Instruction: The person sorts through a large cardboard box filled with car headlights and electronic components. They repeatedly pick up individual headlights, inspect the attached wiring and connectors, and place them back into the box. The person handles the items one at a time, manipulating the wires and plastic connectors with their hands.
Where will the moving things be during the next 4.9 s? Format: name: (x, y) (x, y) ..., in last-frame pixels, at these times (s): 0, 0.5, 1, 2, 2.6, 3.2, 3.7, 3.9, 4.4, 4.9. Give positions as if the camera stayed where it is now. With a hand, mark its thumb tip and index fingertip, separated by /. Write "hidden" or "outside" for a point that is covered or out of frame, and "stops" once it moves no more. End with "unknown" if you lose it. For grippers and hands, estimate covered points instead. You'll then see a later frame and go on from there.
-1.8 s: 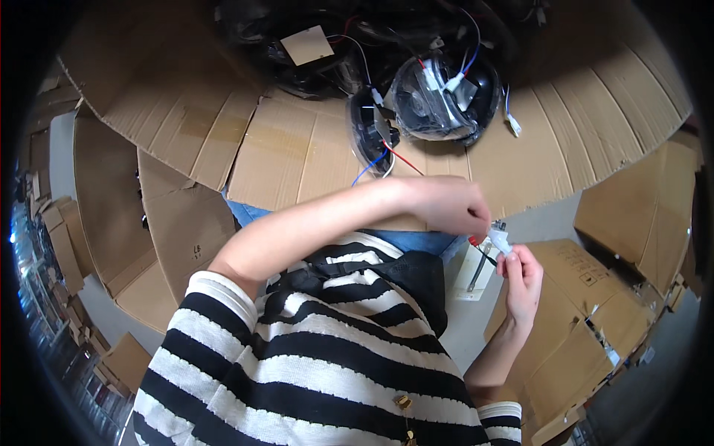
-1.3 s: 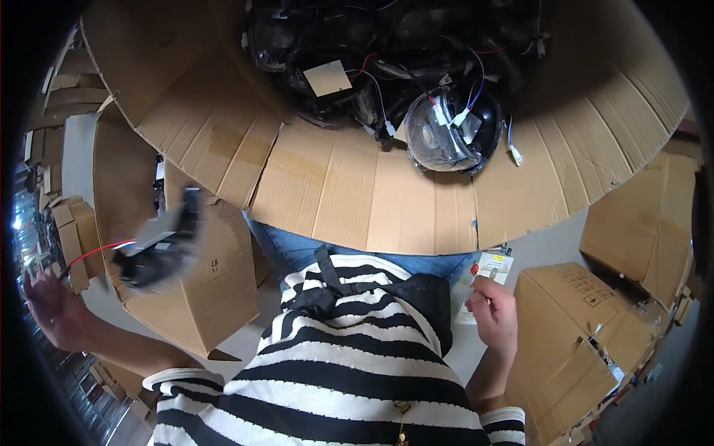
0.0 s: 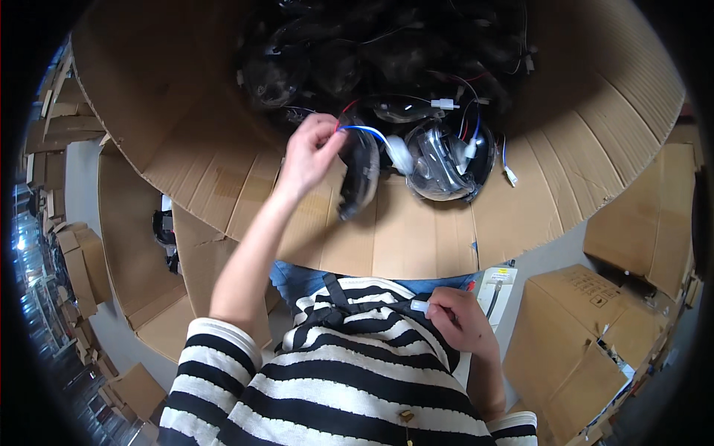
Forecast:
white test plug with wires: (419, 306) (411, 310) (358, 334) (382, 319) (374, 312) (414, 303) (412, 309) (419, 311) (420, 316) (418, 307)
black headlight with wires: (358, 173) (343, 204) (320, 251) (334, 239) (335, 237) (299, 255) (174, 273) hidden hidden hidden
black headlight with wires: (440, 163) (440, 163) (440, 163) (440, 163) (440, 163) (440, 163) (440, 163) (440, 163) (389, 192) (379, 192)
left hand: (340, 135)/(338, 132) (311, 204)/(332, 202) (314, 301)/(320, 277) (319, 306)/(327, 304) (317, 316)/(326, 313) (175, 312)/(174, 295) (158, 253)/(158, 250) (187, 229)/(181, 221) (377, 233)/(386, 215) (407, 174)/(395, 161)
right hand: (431, 311)/(433, 311) (423, 312)/(426, 314) (373, 334)/(377, 332) (394, 320)/(397, 323) (385, 316)/(391, 317) (416, 304)/(418, 308) (418, 312)/(421, 313) (426, 313)/(428, 314) (432, 320)/(434, 320) (430, 309)/(432, 312)

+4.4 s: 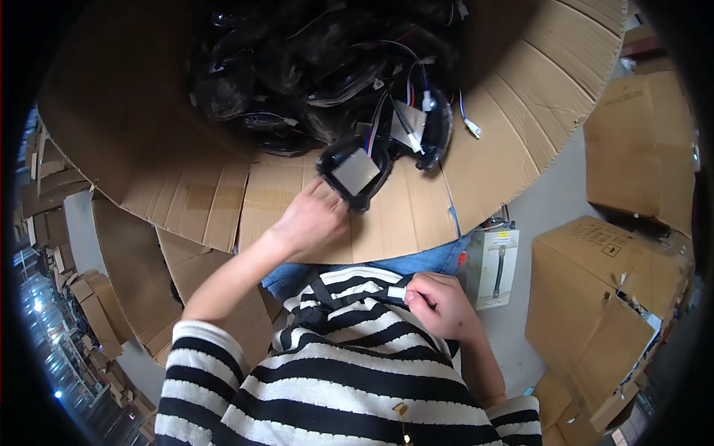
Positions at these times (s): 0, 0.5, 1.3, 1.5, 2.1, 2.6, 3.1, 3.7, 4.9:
white test plug with wires: (397, 293) (393, 284) (380, 289) (379, 289) (381, 289) (363, 298) (420, 313) (279, 328) (312, 308)
black headlight with wires: (355, 173) (352, 177) (345, 165) (351, 166) (362, 185) (318, 230) (268, 247) (274, 245) (280, 237)
left hand: (348, 216)/(353, 196) (373, 152)/(361, 142) (363, 148)/(361, 141) (362, 150)/(360, 140) (320, 159)/(336, 154) (227, 273)/(244, 257) (240, 293)/(247, 278) (272, 291)/(254, 266) (282, 299)/(290, 289)
right hand: (411, 296)/(414, 296) (406, 284)/(409, 288) (392, 292)/(396, 293) (392, 293)/(395, 293) (391, 291)/(396, 292) (379, 299)/(381, 301) (413, 318)/(412, 321) (290, 329)/(295, 328) (324, 308)/(328, 308)

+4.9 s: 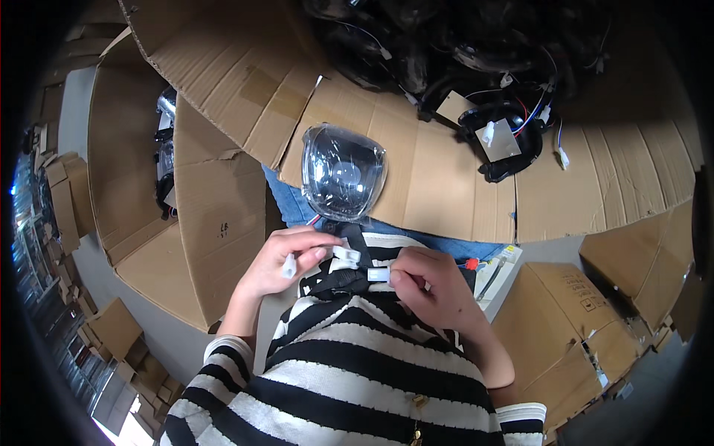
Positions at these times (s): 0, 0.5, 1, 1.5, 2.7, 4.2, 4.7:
white test plug with wires: (378, 274) (388, 279) (383, 272) (450, 270) (462, 277) (371, 276) (375, 254)
black headlight with wires: (344, 173) (346, 170) (351, 168) (123, 226) hidden hidden hidden
black headlight with wires: (501, 140) (501, 140) (501, 140) (501, 140) (487, 157) (370, 173) (375, 167)
left hand: (326, 250)/(336, 239) (317, 277)/(325, 276) (320, 275)/(327, 275) (28, 253)/(29, 233) (477, 164)/(469, 157) (353, 232)/(359, 193) (361, 221)/(359, 194)
right hand: (395, 278)/(399, 279) (407, 281)/(411, 281) (402, 274)/(410, 276) (464, 273)/(463, 278) (473, 278)/(470, 284) (389, 279)/(394, 279) (390, 261)/(394, 265)

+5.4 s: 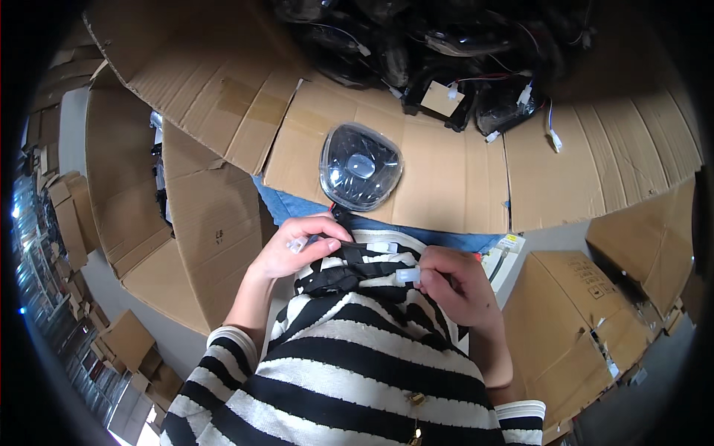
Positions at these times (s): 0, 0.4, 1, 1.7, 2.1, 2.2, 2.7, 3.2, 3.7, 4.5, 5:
white test plug with wires: (408, 275) (402, 269) (403, 254) (427, 257) (445, 257) (448, 258) (462, 261) (453, 259) (439, 257) (392, 277) (388, 270)
black headlight with wires: (360, 166) (363, 162) (366, 158) (139, 213) (164, 177) (164, 177) hidden hidden hidden hidden hidden
black headlight with wires: (441, 97) (441, 97) (441, 97) (441, 97) (441, 97) (441, 97) (445, 97) (444, 92) (400, 146) (372, 175) (374, 175)
left hand: (338, 244)/(346, 241) (334, 243)/(340, 240) (339, 238)/(346, 232) (64, 224)/(65, 222) (279, 144)/(272, 126) (418, 126)/(419, 98) (466, 116)/(465, 102) (487, 117)/(487, 94) (398, 203)/(399, 182) (347, 260)/(363, 255) (349, 263)/(360, 243)
right hand: (421, 275)/(422, 278) (415, 271)/(417, 277) (416, 256)/(418, 261) (441, 262)/(438, 262) (450, 265)/(449, 261) (454, 265)/(455, 261) (466, 265)/(465, 264) (459, 264)/(458, 262) (445, 259)/(443, 260) (407, 277)/(408, 276) (399, 273)/(401, 281)

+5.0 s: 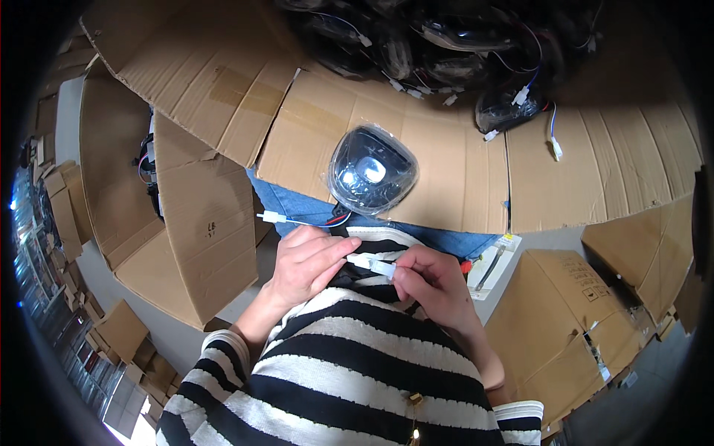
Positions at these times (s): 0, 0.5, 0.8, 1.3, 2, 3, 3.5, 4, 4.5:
white test plug with wires: (384, 269) (388, 267) (381, 282) (375, 284) (407, 267) (389, 278) (385, 273) (405, 263) (404, 262)
black headlight with wires: (371, 169) (372, 169) (373, 170) (373, 170) (370, 170) (371, 169) (373, 168) (381, 162) (385, 153)
left hand: (344, 260)/(356, 240) (333, 246)/(343, 229) (340, 267)/(358, 269) (344, 283)/(356, 281) (336, 269)/(348, 271) (341, 262)/(357, 256) (347, 272)/(373, 266) (372, 246)/(381, 246) (371, 247)/(380, 243)
right hand: (396, 273)/(397, 281) (396, 271)/(397, 276) (396, 285)/(395, 287) (390, 288)/(395, 289) (419, 272)/(421, 271) (403, 280)/(404, 280) (400, 274)/(402, 275) (418, 268)/(420, 264) (419, 266)/(421, 267)

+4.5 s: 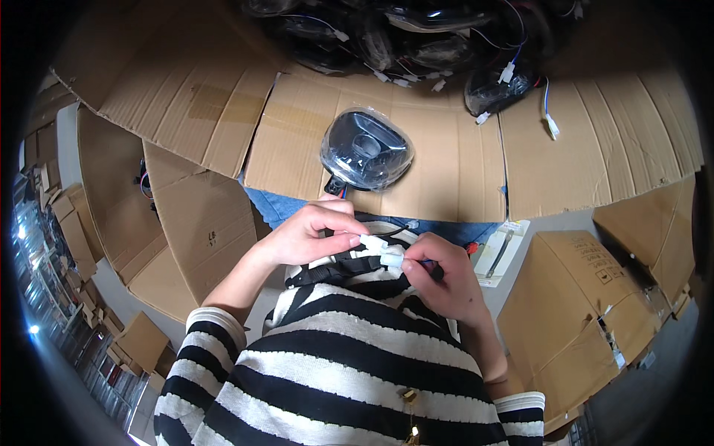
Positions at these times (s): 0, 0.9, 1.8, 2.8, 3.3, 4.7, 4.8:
white test plug with wires: (392, 260) (450, 248) (436, 251) (440, 246) (435, 263) (432, 246) (436, 249)
black headlight with wires: (366, 148) (309, 183) hidden hidden hidden hidden hidden
black headlight with wires: hidden hidden (441, 3) (472, 158) (385, 185) (377, 153) (375, 146)
left hand: (359, 246)/(367, 241) (115, 269)/(118, 240) outside (452, 67)/(468, 86) (393, 211)/(417, 205) (389, 197)/(428, 168) (387, 196)/(430, 161)
right hand: (408, 263)/(411, 263) (456, 255)/(457, 257) (448, 258)/(446, 259) (452, 252)/(449, 252) (449, 272)/(447, 271) (445, 259)/(446, 267) (447, 258)/(447, 267)

